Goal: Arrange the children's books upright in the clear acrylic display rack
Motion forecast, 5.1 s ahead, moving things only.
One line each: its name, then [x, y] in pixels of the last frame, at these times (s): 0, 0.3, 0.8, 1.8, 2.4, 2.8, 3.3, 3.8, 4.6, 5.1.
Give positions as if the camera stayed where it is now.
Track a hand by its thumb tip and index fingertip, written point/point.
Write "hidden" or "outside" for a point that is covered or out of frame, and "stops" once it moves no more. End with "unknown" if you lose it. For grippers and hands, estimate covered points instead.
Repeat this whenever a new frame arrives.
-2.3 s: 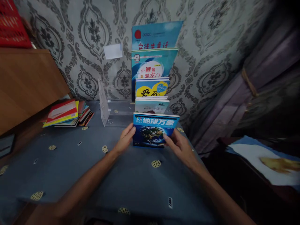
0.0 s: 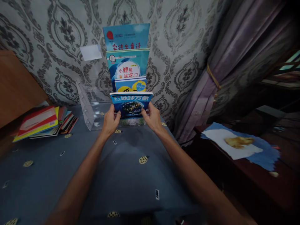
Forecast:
blue children's book with Earth cover: [131, 106] [132, 107] [133, 106] [134, 110] stops
left hand: [120, 111]/[120, 108] [120, 112]/[120, 111] [119, 112]/[120, 115] [120, 116]/[119, 114] [121, 117]/[119, 116] [120, 117]/[119, 116] [121, 117]/[120, 115] [121, 117]/[121, 116] [121, 118]/[122, 115] [121, 118]/[119, 108]
right hand: [141, 108]/[140, 105] [142, 109]/[141, 106] [142, 109]/[142, 105] [144, 114]/[144, 112] [144, 114]/[142, 109] [144, 114]/[142, 110] [142, 110]/[144, 102] [142, 110]/[142, 105] [141, 111]/[142, 104] [142, 112]/[143, 103]

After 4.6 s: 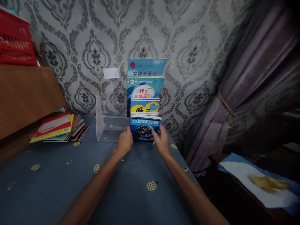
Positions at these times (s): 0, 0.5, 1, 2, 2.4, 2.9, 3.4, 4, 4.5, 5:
left hand: [131, 134]/[131, 131] [131, 134]/[130, 123] [129, 135]/[130, 124] [131, 133]/[131, 119] [132, 133]/[131, 120] [133, 134]/[131, 120] [133, 134]/[130, 120] [125, 141]/[124, 127] [89, 190]/[93, 179] [95, 189]/[96, 180]
right hand: [152, 130]/[153, 123] [153, 130]/[155, 122] [152, 131]/[156, 122] [152, 129]/[155, 121] [152, 129]/[154, 121] [152, 128]/[153, 122] [152, 128]/[153, 122] [149, 146]/[154, 137] [121, 181]/[116, 180] [122, 180]/[119, 180]

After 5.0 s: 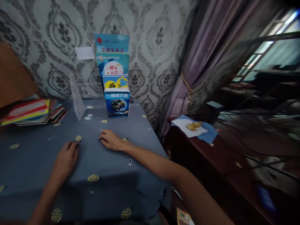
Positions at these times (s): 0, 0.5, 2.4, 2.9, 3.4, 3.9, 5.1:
red picture puzzle book: [27, 109] [27, 109] hidden [27, 103] [28, 106] [25, 107] [51, 134]
right hand: [100, 140]/[98, 141] [103, 137]/[101, 138] [105, 130]/[102, 133] [103, 131]/[102, 134] stops

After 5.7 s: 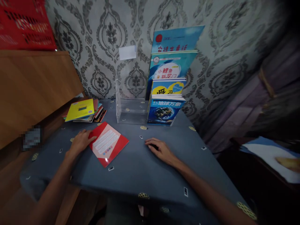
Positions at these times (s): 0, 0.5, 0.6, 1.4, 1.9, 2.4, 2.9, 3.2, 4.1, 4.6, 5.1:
red picture puzzle book: [107, 143] [137, 146] stops
left hand: [95, 136]/[92, 134] [117, 148]/[114, 145] [119, 145]/[117, 144] [128, 140]/[126, 134] [127, 140]/[125, 134] [126, 140]/[126, 134] [115, 144]/[119, 137] [113, 143]/[119, 138] [115, 140]/[119, 134] [112, 139]/[116, 129] [112, 140]/[115, 128]
right hand: [149, 145]/[144, 146] [153, 141]/[148, 140] [151, 142]/[146, 141] [132, 144]/[132, 135] [143, 141]/[143, 133] [146, 143]/[145, 133] [142, 144]/[138, 139] [115, 156]/[113, 151] [114, 163]/[109, 159] [115, 149]/[112, 144] [114, 140]/[115, 136]

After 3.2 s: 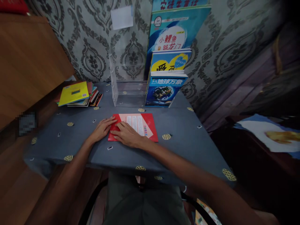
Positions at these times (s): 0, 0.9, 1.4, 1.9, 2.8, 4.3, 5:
left hand: [111, 125]/[117, 121] [113, 123]/[117, 117] [109, 122]/[114, 112] [110, 123]/[112, 111] [112, 123]/[115, 114] [146, 121]/[150, 116] [146, 133]/[156, 135]
right hand: [114, 137]/[111, 133] [113, 143]/[107, 140] [113, 131]/[110, 127] [112, 123]/[113, 118] [127, 119]/[129, 118] [157, 118]/[149, 114] [157, 118]/[149, 114]

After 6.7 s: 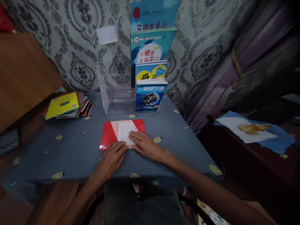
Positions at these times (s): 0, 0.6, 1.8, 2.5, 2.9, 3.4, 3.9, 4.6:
red picture puzzle book: [123, 134] [123, 135] [128, 132] [129, 140] stops
left hand: [124, 152]/[129, 147] [124, 149]/[125, 139] [113, 129]/[117, 130] [116, 129]/[118, 127] [116, 129]/[118, 128] [116, 130]/[117, 123] [116, 130]/[117, 124] [116, 130]/[117, 128]
right hand: [132, 146]/[126, 137] [130, 149]/[126, 141] [141, 127]/[139, 128] [135, 128]/[132, 128] [120, 129]/[112, 124] [135, 124]/[132, 119] [137, 137]/[134, 128] [138, 154]/[131, 146]

